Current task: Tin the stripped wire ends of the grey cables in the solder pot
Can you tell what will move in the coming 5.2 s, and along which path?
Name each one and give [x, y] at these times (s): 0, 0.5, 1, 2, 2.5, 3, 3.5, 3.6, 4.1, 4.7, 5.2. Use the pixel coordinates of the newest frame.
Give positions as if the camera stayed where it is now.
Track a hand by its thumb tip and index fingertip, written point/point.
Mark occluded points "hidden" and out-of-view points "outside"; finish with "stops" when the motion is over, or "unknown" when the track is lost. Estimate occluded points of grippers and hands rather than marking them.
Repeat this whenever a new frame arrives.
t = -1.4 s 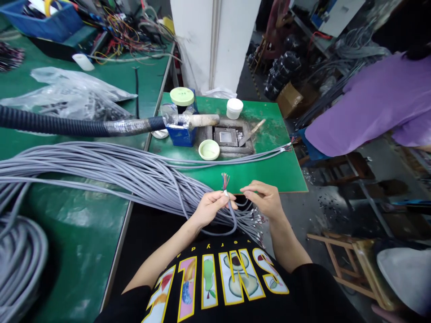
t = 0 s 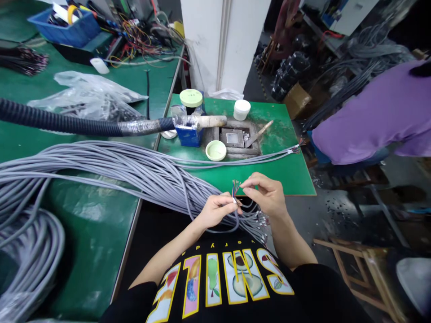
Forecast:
grey cable with stripped wire ends: [237, 221] [237, 218] [237, 214] [258, 158] [257, 156] [257, 163] [257, 164] [257, 164] [255, 167] [258, 157] [251, 158]
left hand: [237, 206]/[241, 210] [241, 207]/[244, 209] [230, 191]/[235, 196] [188, 175]/[186, 168] [188, 174]/[189, 170] [206, 169]/[206, 167] [206, 172]/[208, 170] [207, 172]/[208, 171] [204, 170]/[204, 171] [195, 169]/[195, 168] [189, 170]/[190, 168]
right hand: [244, 187]/[241, 189] [238, 189]/[239, 191] [256, 174]/[252, 173] [231, 135]/[226, 137] [230, 135]/[225, 137] [227, 148]/[220, 148] [226, 150]/[218, 150] [226, 150]/[219, 150] [224, 151]/[218, 152] [231, 137]/[225, 139] [222, 137]/[219, 139]

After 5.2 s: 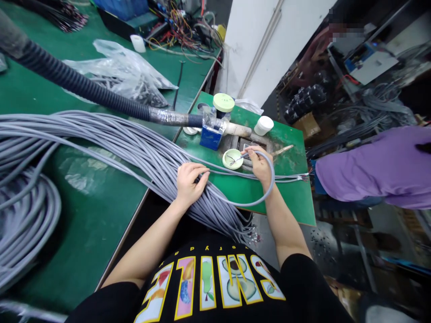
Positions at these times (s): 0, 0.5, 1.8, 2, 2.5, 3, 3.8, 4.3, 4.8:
grey cable with stripped wire ends: [273, 178] [269, 181] [281, 162] [279, 162] [294, 172] [274, 226] [264, 221] [261, 220] [259, 220]
left hand: [208, 172]/[209, 171] [208, 173]/[209, 172] [207, 173]/[208, 171] [207, 173]/[208, 171] [208, 172]/[209, 171] [257, 197]/[259, 199] [259, 214]/[258, 211] [257, 204]/[248, 205] [256, 203]/[248, 203]
right hand: [249, 150]/[245, 150] [244, 150]/[240, 152] [272, 133]/[267, 136] [270, 135]/[265, 138] [283, 142]/[275, 142] [265, 214]/[267, 205] [258, 221]/[255, 223] [256, 220]/[251, 220] [254, 219]/[248, 220]

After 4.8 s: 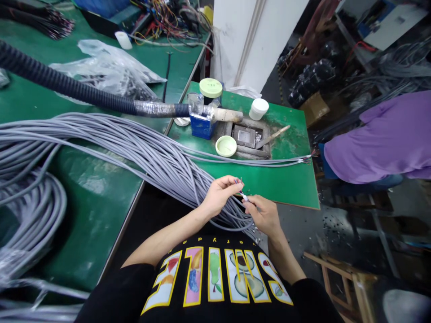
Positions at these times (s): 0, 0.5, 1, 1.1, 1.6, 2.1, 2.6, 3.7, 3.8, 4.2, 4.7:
grey cable with stripped wire ends: [251, 203] [251, 201] [251, 200] [251, 200] [252, 201] [252, 200] [251, 202] [268, 163] [274, 164] [270, 164] [270, 164]
grey cable with stripped wire ends: hidden hidden hidden hidden hidden hidden hidden hidden hidden [284, 206] [251, 211]
left hand: [244, 185]/[238, 187] [240, 183]/[237, 185] [240, 183]/[238, 184] [240, 184]/[238, 184] [241, 184]/[238, 184] [243, 186]/[240, 185] [247, 187]/[243, 196] [250, 162]/[246, 162] [252, 166]/[247, 165] [237, 210]/[238, 206] [256, 197]/[252, 201]
right hand: [246, 202]/[241, 204] [246, 202]/[242, 203] [246, 201]/[242, 202] [247, 201]/[242, 202] [246, 200]/[242, 203] [247, 199]/[243, 203] [245, 200]/[242, 203] [239, 214]/[235, 217] [254, 195]/[244, 192] [328, 186]/[317, 179] [249, 214]/[240, 215]

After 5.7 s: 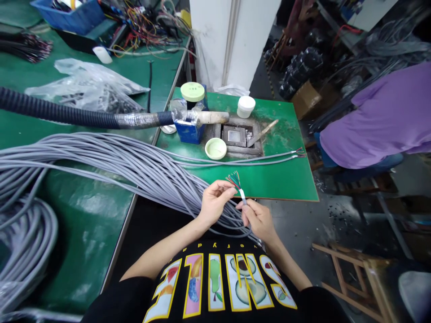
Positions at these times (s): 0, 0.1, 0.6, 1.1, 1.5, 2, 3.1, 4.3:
grey cable with stripped wire ends: [246, 205] [246, 205] [242, 204] [241, 204] [240, 204] [251, 217] [251, 207] [249, 176]
left hand: [235, 190]/[233, 188] [236, 192]/[234, 192] [235, 185]/[234, 185] [234, 183]/[233, 182] [236, 183]/[231, 184] [240, 198]/[242, 199] [235, 186]/[232, 187] [211, 183]/[214, 181]
right hand: [243, 205]/[236, 210] [243, 204]/[236, 210] [239, 206]/[236, 211] [238, 206]/[235, 211] [238, 207]/[233, 211] [246, 200]/[239, 209] [245, 186]/[240, 187] [217, 146]/[220, 148]

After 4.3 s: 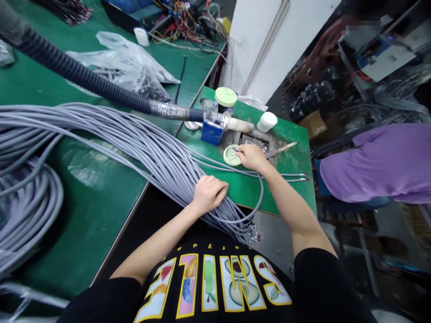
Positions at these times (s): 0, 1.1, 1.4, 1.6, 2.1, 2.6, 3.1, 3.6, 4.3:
grey cable with stripped wire ends: [261, 188] [267, 186] [263, 183] [263, 181] [259, 178] [266, 182] [259, 195] [257, 198] [260, 180]
left hand: [226, 188]/[229, 187] [218, 185]/[220, 181] [219, 185]/[222, 182] stops
right hand: [237, 153]/[238, 156] [261, 143]/[260, 147] [264, 147]/[264, 151] [262, 147]/[262, 151] [259, 146]/[259, 148] [259, 141]/[260, 146] [234, 152]/[235, 151] [236, 155]/[234, 153] [261, 145]/[260, 147]

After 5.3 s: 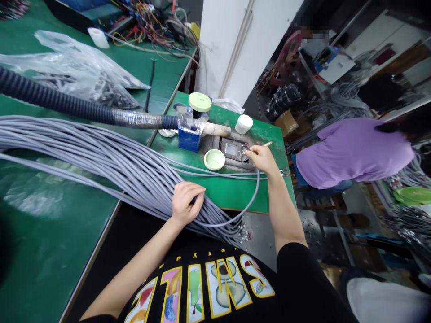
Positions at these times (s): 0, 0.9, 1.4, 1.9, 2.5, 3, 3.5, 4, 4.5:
grey cable with stripped wire ends: [256, 191] [248, 221] [249, 230] [246, 231] [244, 235] [236, 237] stops
left hand: [202, 192]/[205, 191] [231, 194]/[231, 194] [240, 208]/[245, 207] [240, 205]/[241, 208] [245, 219]/[244, 228] [241, 219]/[240, 225] [244, 222]/[240, 230] [244, 220]/[239, 226] [243, 222]/[236, 225]
right hand: [247, 151]/[250, 158] [237, 193]/[235, 197] [245, 203]/[239, 210] [244, 207]/[240, 213] [242, 202]/[240, 211] [266, 192]/[261, 198] [240, 196]/[242, 208] [256, 184]/[253, 194] [241, 202]/[241, 209]

